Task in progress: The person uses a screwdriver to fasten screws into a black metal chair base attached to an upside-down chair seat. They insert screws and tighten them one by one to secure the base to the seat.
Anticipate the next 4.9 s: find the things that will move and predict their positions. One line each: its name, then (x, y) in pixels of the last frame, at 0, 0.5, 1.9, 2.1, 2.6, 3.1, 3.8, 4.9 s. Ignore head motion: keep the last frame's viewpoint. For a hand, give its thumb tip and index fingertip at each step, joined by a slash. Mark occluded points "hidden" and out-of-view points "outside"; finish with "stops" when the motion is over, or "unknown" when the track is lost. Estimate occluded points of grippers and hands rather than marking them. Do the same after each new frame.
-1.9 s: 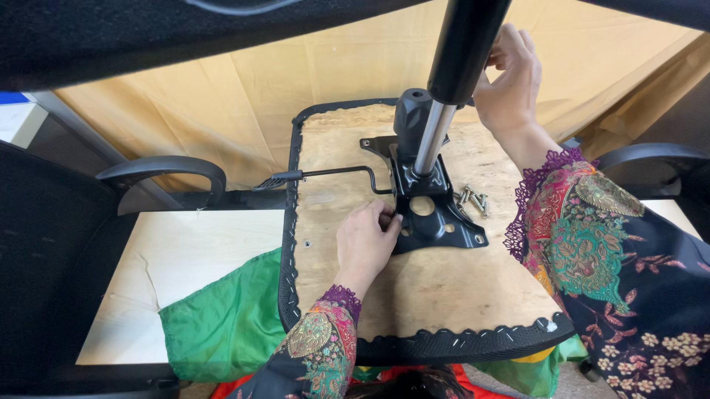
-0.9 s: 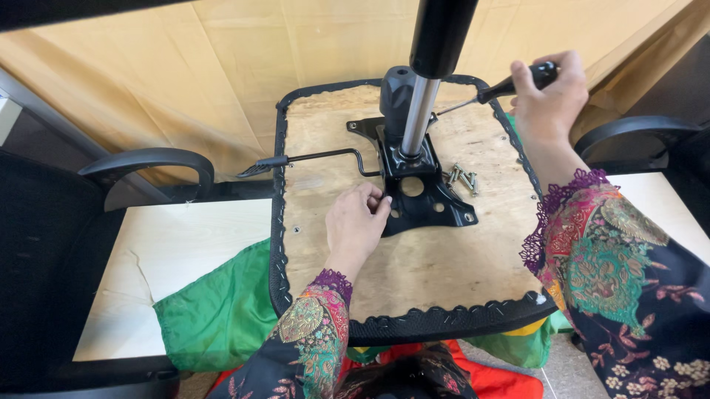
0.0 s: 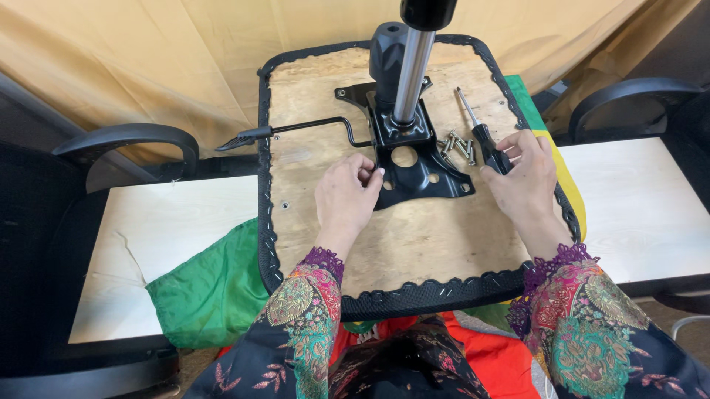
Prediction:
black-handled screwdriver: (483, 135) (475, 126) (475, 126) (475, 126) (475, 126) (479, 135) (437, 42) outside
silver screw: hidden hidden (467, 119) (426, 134) (403, 155) (349, 132) (333, 85) hidden
left hand: (379, 173)/(371, 174) (380, 174)/(371, 175) (380, 166)/(370, 163) (384, 153)/(377, 151) (396, 149)/(393, 146) (357, 135)/(350, 125) (330, 82)/(325, 74) (326, 74)/(328, 70)
right hand: (485, 169)/(501, 151) (471, 131)/(467, 121) (466, 120)/(463, 108) (428, 144)/(430, 128) (434, 147)/(441, 136) (480, 166)/(480, 136) (442, 68)/(483, 0) (326, 27)/outside

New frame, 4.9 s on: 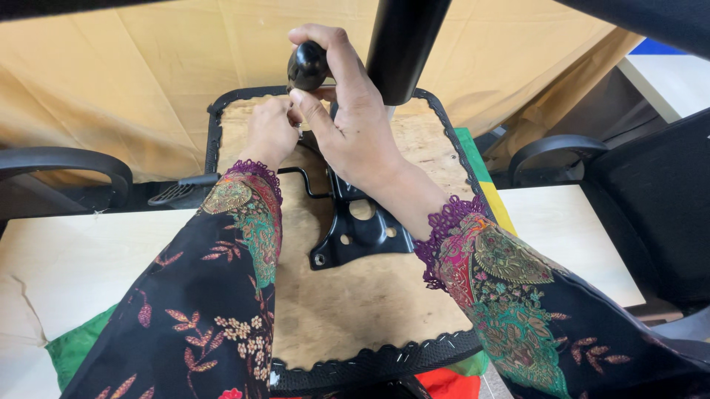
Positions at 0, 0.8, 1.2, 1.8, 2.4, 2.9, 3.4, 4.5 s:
right hand: (300, 98)/(302, 46) (296, 80)/(291, 20) (299, 87)/(294, 31) (297, 87)/(291, 29) (294, 87)/(286, 33) (297, 93)/(289, 39) (300, 91)/(294, 33) (296, 92)/(295, 31)

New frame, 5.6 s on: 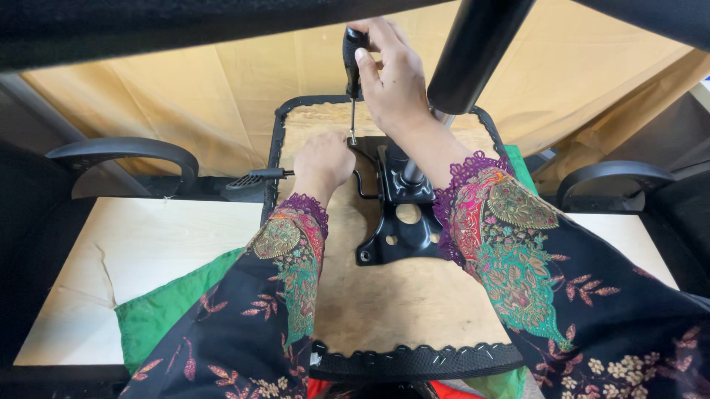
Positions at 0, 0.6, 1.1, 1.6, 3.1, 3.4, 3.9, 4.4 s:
black-handled screwdriver: (354, 80) (354, 84) (358, 89) (352, 96) stops
left hand: (341, 147)/(343, 147) (343, 155)/(341, 140) (343, 159)/(342, 140) (344, 158)/(344, 143) (359, 154)/(347, 162) stops
right hand: (361, 52)/(353, 25) (353, 57)/(358, 28) (352, 60)/(354, 33) (342, 75)/(348, 48) (351, 78)/(369, 38) (354, 74)/(364, 35) (343, 77)/(351, 47) (341, 74)/(362, 44)

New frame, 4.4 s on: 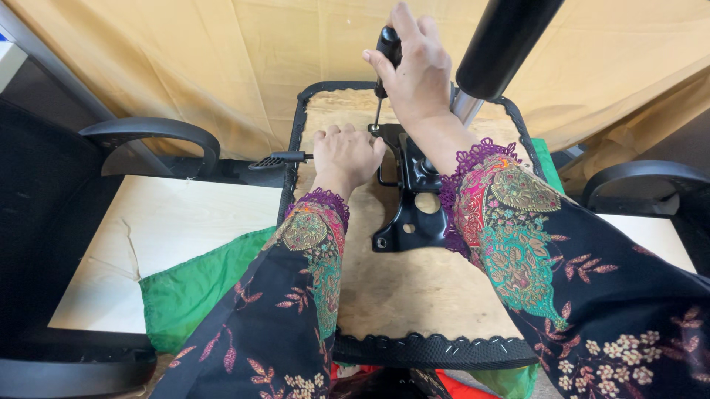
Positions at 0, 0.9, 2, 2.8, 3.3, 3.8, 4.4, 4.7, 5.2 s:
black-handled screwdriver: (383, 78) (382, 75) (381, 77) (379, 79) (381, 77) (392, 109) (599, 159) (547, 185) (504, 195)
left hand: (379, 140)/(367, 147) (379, 138)/(367, 145) (379, 139)/(367, 147) (378, 139)/(364, 147) (385, 133)/(362, 127) (378, 169)/(363, 134) (401, 216)/(392, 191) (404, 227)/(394, 193) (404, 228)/(390, 185)
right hand: (367, 55)/(391, 23) (372, 43)/(390, 20) (368, 51)/(386, 25) (373, 63)/(386, 32) (378, 59)/(392, 21) (391, 98)/(404, 59) (686, 145)/(709, 141) (588, 196)/(613, 202) (516, 218)/(532, 208)

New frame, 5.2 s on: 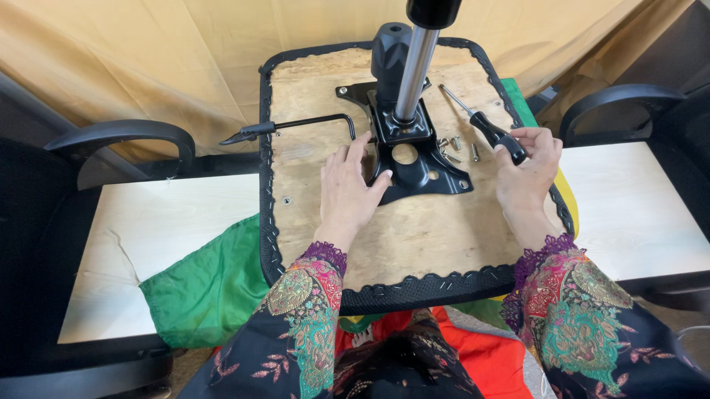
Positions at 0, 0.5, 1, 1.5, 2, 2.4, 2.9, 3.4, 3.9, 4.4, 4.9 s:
silver screw: (475, 152) (475, 152) (475, 152) (474, 152) hidden hidden hidden hidden (524, 97) (503, 104) (503, 107)
right hand: (501, 150)/(515, 136) (493, 153)/(504, 138) (490, 152)/(504, 136) (473, 161)/(482, 161) (474, 165)/(480, 162) (478, 163)/(481, 161) (480, 169)/(477, 169) (479, 167)/(476, 167) (534, 94)/(531, 94) (510, 97)/(511, 103) (508, 95)/(510, 99)

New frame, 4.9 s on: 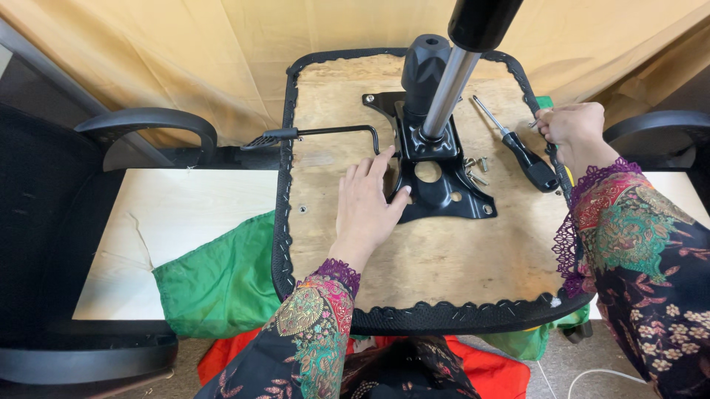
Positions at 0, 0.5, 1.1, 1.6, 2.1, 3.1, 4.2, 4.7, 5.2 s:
black-handled screwdriver: (514, 142) (514, 142) (514, 142) (513, 143) (566, 108) (617, 81) (621, 60) (614, 57) (612, 53)
right hand: (539, 113)/(540, 117) (539, 113)/(541, 112) (544, 115)/(555, 107) (511, 178)/(529, 151) (581, 98)/(598, 92) (632, 57)/(678, 27) (647, 33)/outside (638, 32)/outside (622, 22)/outside

